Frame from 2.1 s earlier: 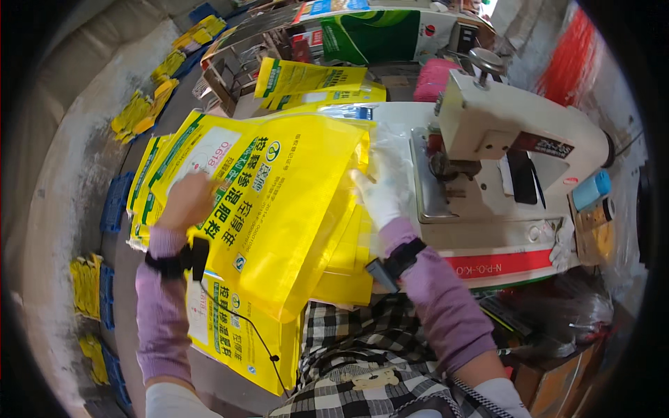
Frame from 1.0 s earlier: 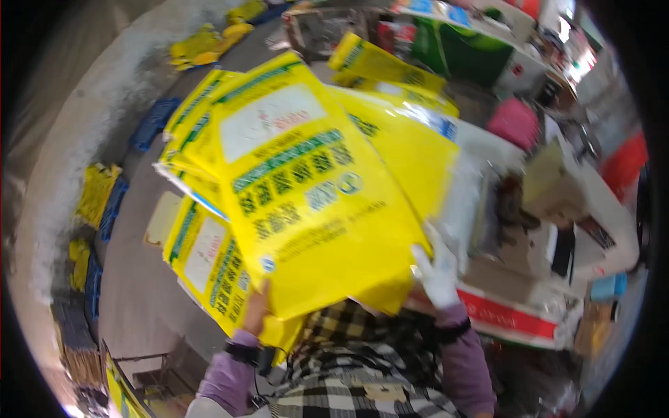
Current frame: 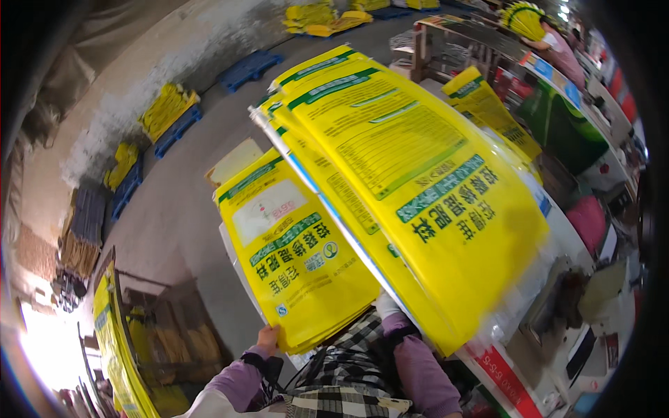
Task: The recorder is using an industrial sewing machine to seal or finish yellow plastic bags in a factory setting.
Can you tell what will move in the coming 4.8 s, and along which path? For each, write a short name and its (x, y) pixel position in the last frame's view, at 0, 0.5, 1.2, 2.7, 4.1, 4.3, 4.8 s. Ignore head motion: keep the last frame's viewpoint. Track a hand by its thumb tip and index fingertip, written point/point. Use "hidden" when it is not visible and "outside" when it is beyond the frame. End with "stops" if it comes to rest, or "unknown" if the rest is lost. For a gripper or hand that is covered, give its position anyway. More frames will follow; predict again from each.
yellow printed plastic bag: (293, 253) (372, 332) stops
yellow printed plastic bag: (413, 178) (413, 178) (417, 171) (404, 172) (444, 205) (454, 245) (455, 245)
left hand: (274, 326)/(274, 321) (480, 310)/(487, 299) (469, 327)/(473, 318) (402, 300)/(404, 305) (543, 207)/(552, 219) (547, 267)/(551, 277) (559, 272)/(561, 266)
right hand: (375, 289)/(379, 278) (387, 355)/(386, 348) (480, 308)/(470, 303) (478, 282)/(470, 270) (497, 345)/(499, 335) (490, 376)/(503, 365) (487, 371)/(501, 359)

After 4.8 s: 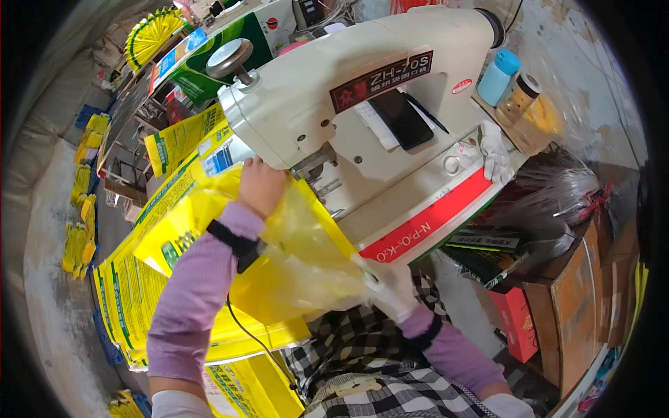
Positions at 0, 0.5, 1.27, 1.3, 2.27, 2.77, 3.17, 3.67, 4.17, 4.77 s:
yellow printed plastic bag: (256, 256) (225, 245) (245, 249) (241, 241) (230, 244) (234, 241) (219, 242) (208, 236) (191, 291) (200, 281)
left hand: (280, 172)/(277, 166) (307, 326)/(315, 332) (298, 341)/(296, 338) (294, 341)/(290, 338) (322, 352)/(313, 315) (327, 319)/(330, 313) (332, 357)/(348, 330) (83, 296)/(79, 289) (297, 205)/(296, 189) (308, 341)/(299, 306)
right hand: (367, 276)/(356, 259) (282, 277)/(266, 272) (318, 289)/(322, 262) (321, 289)/(326, 259) (340, 281)/(339, 253) (339, 280)/(342, 244) (330, 233)/(330, 222) (318, 297)/(315, 254) (328, 324)/(343, 319) (356, 292)/(361, 288)

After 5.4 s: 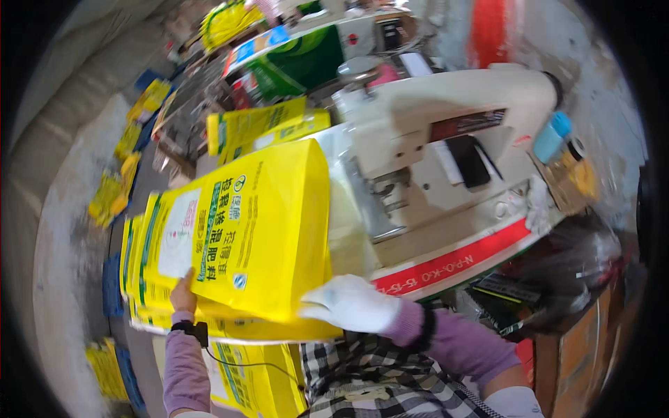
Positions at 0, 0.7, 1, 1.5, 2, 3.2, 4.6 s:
yellow printed plastic bag: (235, 230) (176, 333) (212, 392) (223, 369) stops
yellow printed plastic bag: (144, 256) (144, 256) (144, 256) (144, 256) (144, 256) (239, 251) (248, 285)
left hand: (200, 286)/(198, 268) (222, 394)/(231, 389) outside (265, 384)/(248, 374) (359, 274)/(348, 272) (300, 284)/(305, 278) (256, 388)/(256, 382)
right hand: (319, 298)/(324, 292) (272, 287)/(258, 283) (287, 346)/(271, 340) (305, 368)/(304, 362) (392, 285)/(392, 280) (364, 273)/(372, 267) (323, 261)/(332, 241)

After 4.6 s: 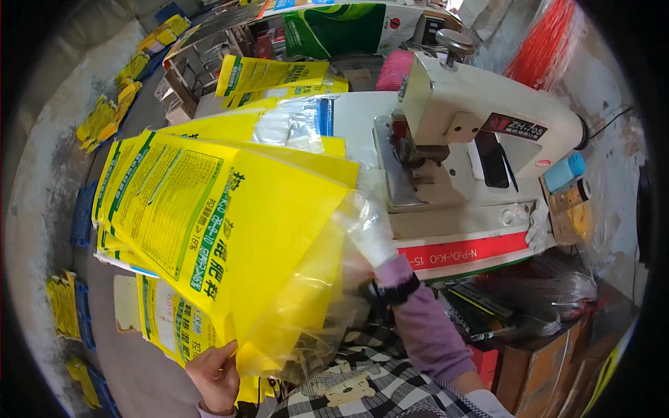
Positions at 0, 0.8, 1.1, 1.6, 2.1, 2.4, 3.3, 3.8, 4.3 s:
yellow printed plastic bag: (225, 235) (228, 233) (216, 252) (280, 227) (297, 228) (290, 208) (274, 189) (280, 185) (278, 210)
left hand: (230, 355)/(231, 348) (248, 356)/(239, 355) (176, 339)/(174, 331) (348, 139)/(357, 135) (367, 157)/(379, 160) (372, 135)/(377, 136) (378, 289)/(378, 272) (403, 302)/(402, 297) (381, 209)/(383, 206)
right hand: (330, 218)/(341, 199) (352, 214)/(356, 209) (274, 275)/(259, 260) (398, 271)/(393, 259) (404, 294)/(412, 273) (399, 284)/(408, 267) (341, 276)/(338, 260) (387, 292)/(389, 267) (394, 287)/(407, 253)

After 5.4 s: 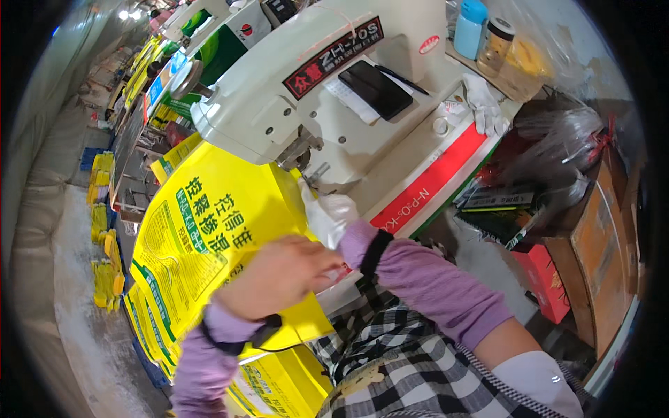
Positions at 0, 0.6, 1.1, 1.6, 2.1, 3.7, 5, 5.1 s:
yellow printed plastic bag: (214, 225) (170, 242) (201, 240) (200, 277) (200, 290) (193, 320) (274, 391) (252, 399)
left hand: (307, 269)/(312, 264) (284, 257)/(292, 243) (115, 271)/(113, 260) (263, 303)/(271, 288) (302, 213)/(293, 183) (217, 377)/(218, 366) (315, 407)/(296, 417) (287, 390)/(255, 388)
right hand: (313, 219)/(308, 185) (257, 212)/(255, 200) (271, 326)/(261, 299) (330, 329)/(318, 318) (341, 309)/(371, 310) (201, 248)/(195, 216) (317, 343)/(314, 338) (311, 332)/(309, 330)

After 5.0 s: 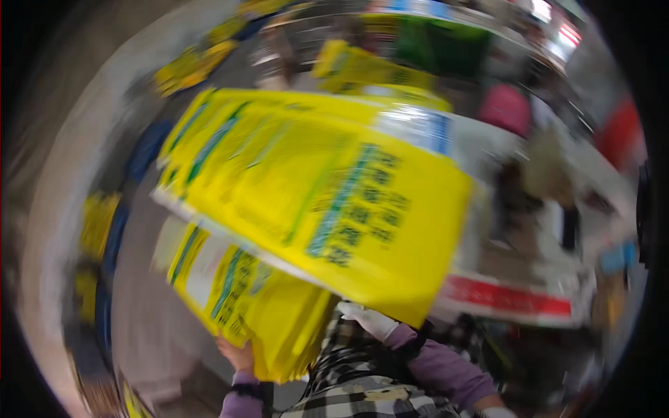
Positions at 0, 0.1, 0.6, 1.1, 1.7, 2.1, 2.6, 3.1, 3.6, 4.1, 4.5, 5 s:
yellow printed plastic bag: (319, 193) (319, 193) (319, 193) (319, 193) (329, 189) (322, 196) (324, 193) (296, 202) (290, 207) (236, 212) (365, 203) (389, 210)
left hand: (250, 345)/(225, 335) (264, 318)/(245, 290) (304, 210)/(323, 194) (411, 235)/(414, 236) (407, 236)/(408, 239) (417, 279)/(421, 262) (415, 280)/(407, 285) (310, 324)/(308, 329) (296, 328)/(287, 327) (176, 195)/(175, 176) (466, 159)/(475, 164) (474, 175)/(480, 179)
right hand: (335, 309)/(330, 301) (372, 307)/(362, 300) (471, 270)/(457, 271) (451, 265)/(454, 277) (468, 267)/(479, 260) (431, 289)/(439, 287) (415, 316)/(415, 295) (454, 206)/(467, 196) (442, 233)/(442, 223) (298, 319)/(288, 302) (475, 302)/(479, 284) (475, 315)/(485, 297)

